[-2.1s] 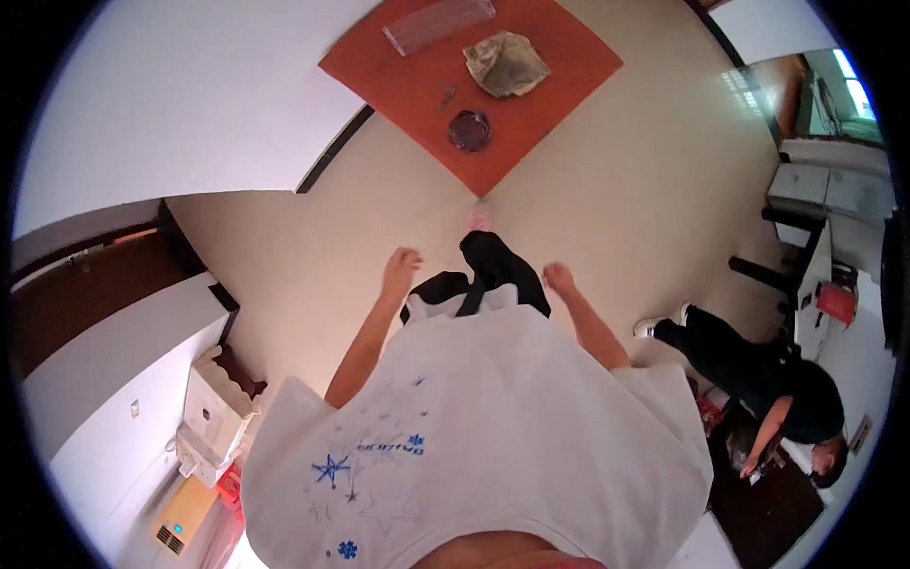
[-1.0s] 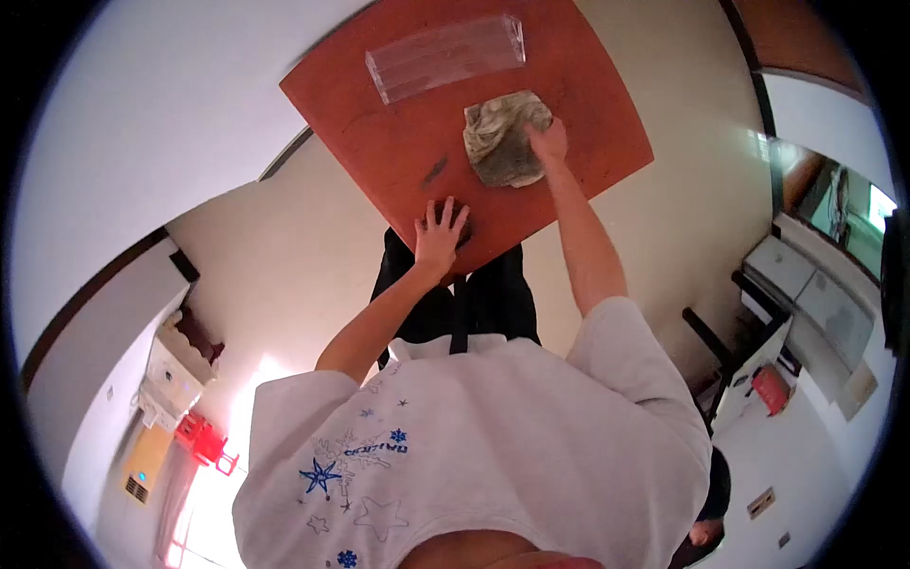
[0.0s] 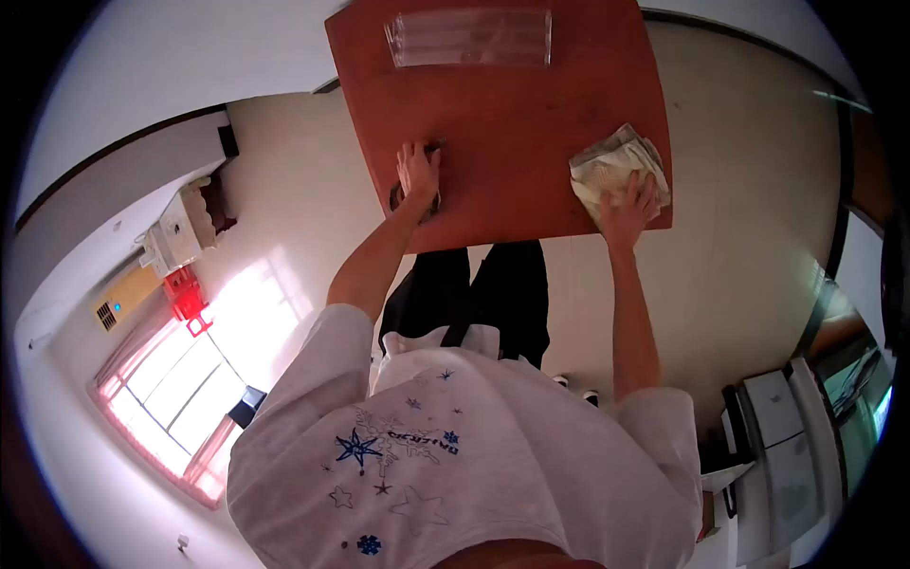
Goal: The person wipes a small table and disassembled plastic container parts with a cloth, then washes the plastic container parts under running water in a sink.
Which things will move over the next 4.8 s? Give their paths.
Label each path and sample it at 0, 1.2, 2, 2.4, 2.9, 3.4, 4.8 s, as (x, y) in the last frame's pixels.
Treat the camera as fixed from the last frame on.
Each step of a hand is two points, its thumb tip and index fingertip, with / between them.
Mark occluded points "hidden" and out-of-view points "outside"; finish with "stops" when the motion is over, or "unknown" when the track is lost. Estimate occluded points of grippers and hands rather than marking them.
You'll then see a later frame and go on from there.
beige cleaning cloth: (619, 175) (596, 177) (401, 192) (423, 205) (619, 192) (630, 192) (452, 108)
dark glass ashtray: (417, 192) (414, 198) (366, 266) (353, 257) (460, 213) stops
clear plastic slatted container: (469, 37) (469, 37) (469, 37) (469, 37) (469, 37) (469, 37) (367, 226)
left hand: (434, 152)/(425, 145) (404, 210)/(388, 199) (379, 277)/(354, 246) (370, 271)/(339, 239) (467, 235)/(463, 191) (478, 110)/(470, 62) (382, 249)/(359, 232)
right hand: (605, 191)/(638, 172) (601, 185)/(637, 170) (407, 227)/(403, 192) (440, 252)/(429, 231) (599, 208)/(624, 203) (599, 209)/(624, 207) (441, 156)/(448, 126)

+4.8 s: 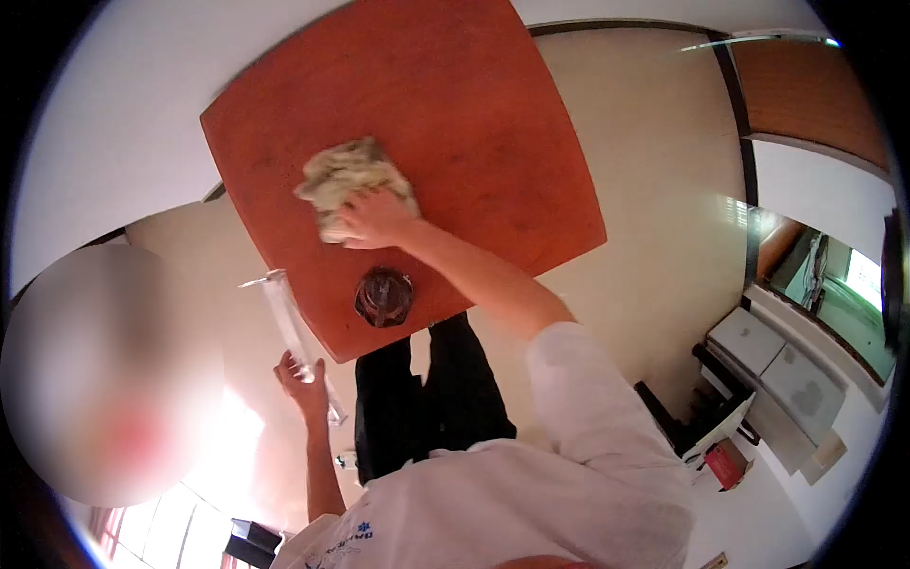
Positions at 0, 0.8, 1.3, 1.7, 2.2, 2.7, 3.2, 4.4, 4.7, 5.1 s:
beige cleaning cloth: (354, 186) (500, 27) (492, 92) (453, 32) (218, 151) (431, 38) (277, 228) (534, 172) (581, 230) (339, 279)
clear plastic slatted container: (296, 341) (450, 337) (427, 342) (443, 364) (489, 414) (473, 429) (511, 425) (310, 281) (271, 317) (261, 327)
left hand: (321, 362)/(290, 351) (473, 394)/(430, 370) (472, 389)/(421, 376) (483, 411)/(435, 399) (531, 435)/(495, 443) (518, 446)/(480, 454) (548, 440)/(516, 448) (372, 348)/(323, 337) (349, 391)/(287, 381) (348, 387)/(282, 376)
right hand: (353, 243)/(352, 207) (456, 41)/(485, 24) (475, 139)/(483, 112) (427, 62)/(446, 44) (216, 193)/(210, 163) (415, 57)/(429, 31) (290, 269)/(285, 246) (535, 144)/(520, 148) (650, 168)/(543, 129) (303, 259)/(332, 180)

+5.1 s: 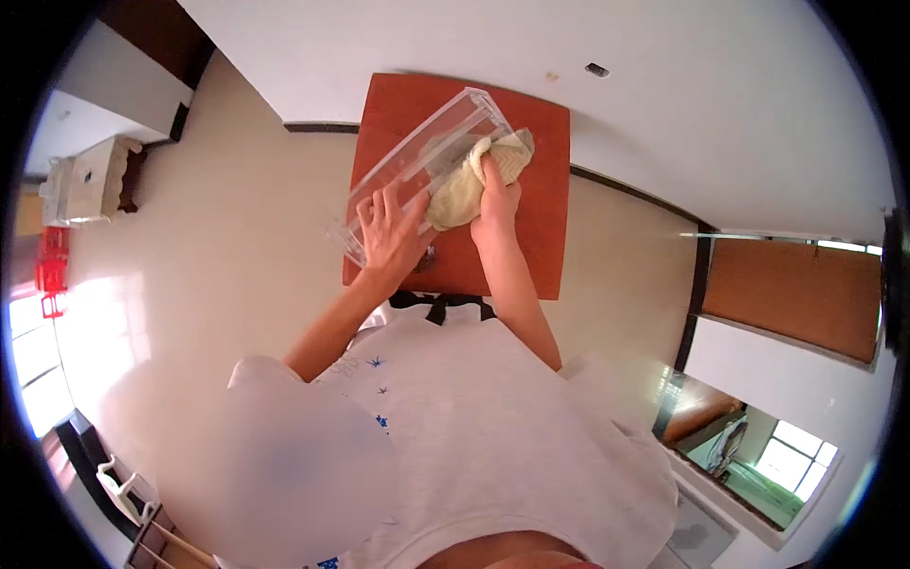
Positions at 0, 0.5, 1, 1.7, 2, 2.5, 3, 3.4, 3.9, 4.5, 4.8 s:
beige cleaning cloth: (476, 178) (526, 149) (568, 167) (454, 249) (467, 230) (480, 265) (437, 278) (410, 287) (421, 270) (535, 202) (442, 244)
clear plastic slatted container: (424, 171) (444, 180) (424, 197) (394, 180) (409, 149) (346, 195) (445, 143) (374, 151) (420, 141) (389, 203) (394, 218)
left hand: (433, 228)/(426, 191) (384, 143)/(414, 150) (356, 153)/(415, 157) (328, 147)/(375, 150) (313, 176)/(336, 147) (270, 239)/(321, 198) (420, 229)/(425, 197) (356, 203)/(364, 148) (381, 153)/(399, 125) (289, 164)/(337, 147) (347, 167)/(366, 161)
right hand: (490, 155)/(495, 149) (559, 124)/(534, 118) (618, 141)/(573, 110) (443, 266)/(444, 232) (459, 258)/(487, 236) (484, 301)/(502, 257) (440, 301)/(432, 256) (418, 291)/(402, 267) (444, 262)/(428, 245) (588, 199)/(557, 169) (459, 203)/(423, 193)

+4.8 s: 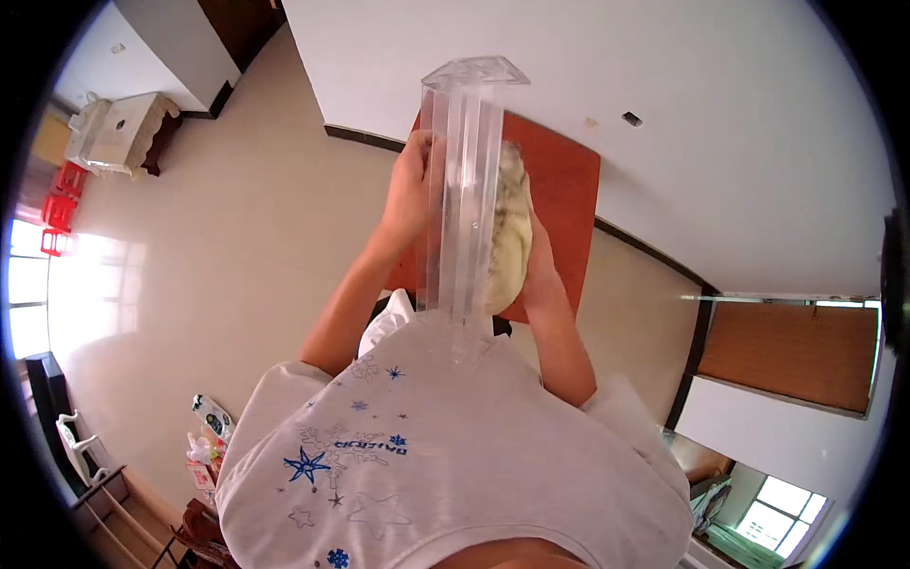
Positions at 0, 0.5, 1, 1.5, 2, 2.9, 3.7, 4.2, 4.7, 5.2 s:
beige cleaning cloth: (503, 230) (475, 215) (508, 153) (479, 262) (502, 191) (551, 265) (523, 258) (519, 274) (525, 288) (528, 293)
clear plastic slatted container: (462, 199) (427, 196) (458, 214) (409, 190) (443, 186) (479, 218) (476, 217) (480, 225) (487, 225) (487, 231)
left hand: (433, 140)/(445, 144) (404, 130)/(418, 148) (456, 149)/(473, 151) (438, 140)/(450, 144) (504, 172)/(499, 152) (455, 162)/(448, 155) (444, 168)/(438, 162) (463, 179)/(456, 174) (488, 204)/(479, 204) (479, 209)/(478, 206)
right hand: (527, 194)/(493, 182) (483, 185)/(467, 184) (523, 125)/(502, 122) (474, 263)/(466, 232) (516, 164)/(497, 152) (578, 246)/(575, 235) (538, 222)/(517, 201) (503, 234)/(501, 224) (519, 235)/(510, 240) (521, 239)/(513, 245)

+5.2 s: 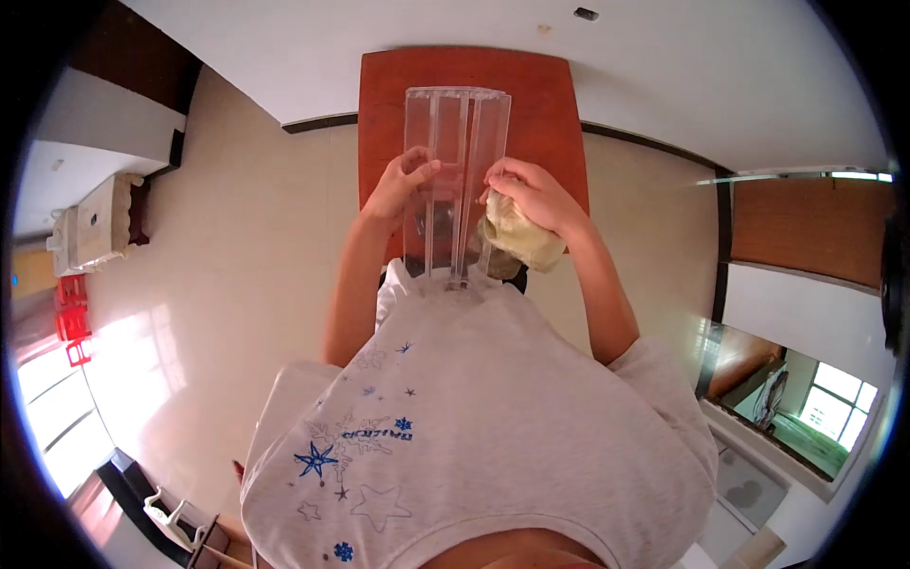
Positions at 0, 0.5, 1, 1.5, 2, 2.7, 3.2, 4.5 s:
beige cleaning cloth: (519, 235) (520, 235) (530, 241) (558, 224) (525, 246) (460, 250) (472, 251) (507, 218)
clear plastic slatted container: (455, 182) (450, 193) (450, 184) (459, 174) (472, 225) (407, 197) (431, 192) (482, 142)
left hand: (438, 162)/(439, 158) (440, 171)/(438, 167) (452, 190)/(441, 170) (455, 229)/(455, 182) (457, 271)/(470, 211) (381, 224)/(354, 183) (392, 207)/(359, 194) (418, 220)/(407, 148)
right hand: (493, 180)/(488, 187) (491, 183)/(487, 181) (498, 186)/(503, 182) (502, 195)/(509, 189) (492, 221)/(486, 196) (466, 207)/(465, 198) (487, 209)/(487, 199) (524, 178)/(531, 162)

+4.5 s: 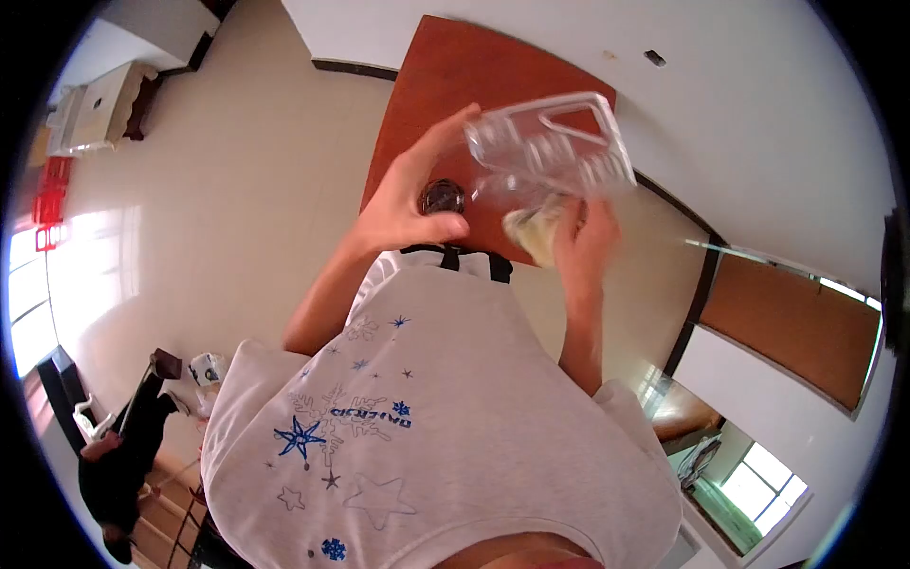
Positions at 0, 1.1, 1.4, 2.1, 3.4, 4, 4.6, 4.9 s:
beige cleaning cloth: (536, 230) (513, 168) stops
clear plastic slatted container: (547, 154) (437, 163) (450, 166) (413, 153) (526, 187) (516, 224) (452, 188) (337, 162)
clear plastic slat: hidden hidden hidden (456, 106) (564, 200) (548, 237) (588, 187) (490, 193)
left hand: (477, 213)/(479, 134) (414, 121)/(416, 124) (431, 132)/(422, 129) (365, 94)/(367, 102) (466, 238)/(497, 230) (512, 128)/(572, 107) (423, 86)/(441, 57) (258, 126)/(247, 111)
right hand: (564, 198)/(576, 185) (497, 137)/(502, 104) (470, 115)/(490, 105) (462, 196)/(478, 178) (552, 143)/(590, 126) (593, 150)/(589, 117) (594, 103)/(581, 105) (456, 142)/(470, 135)

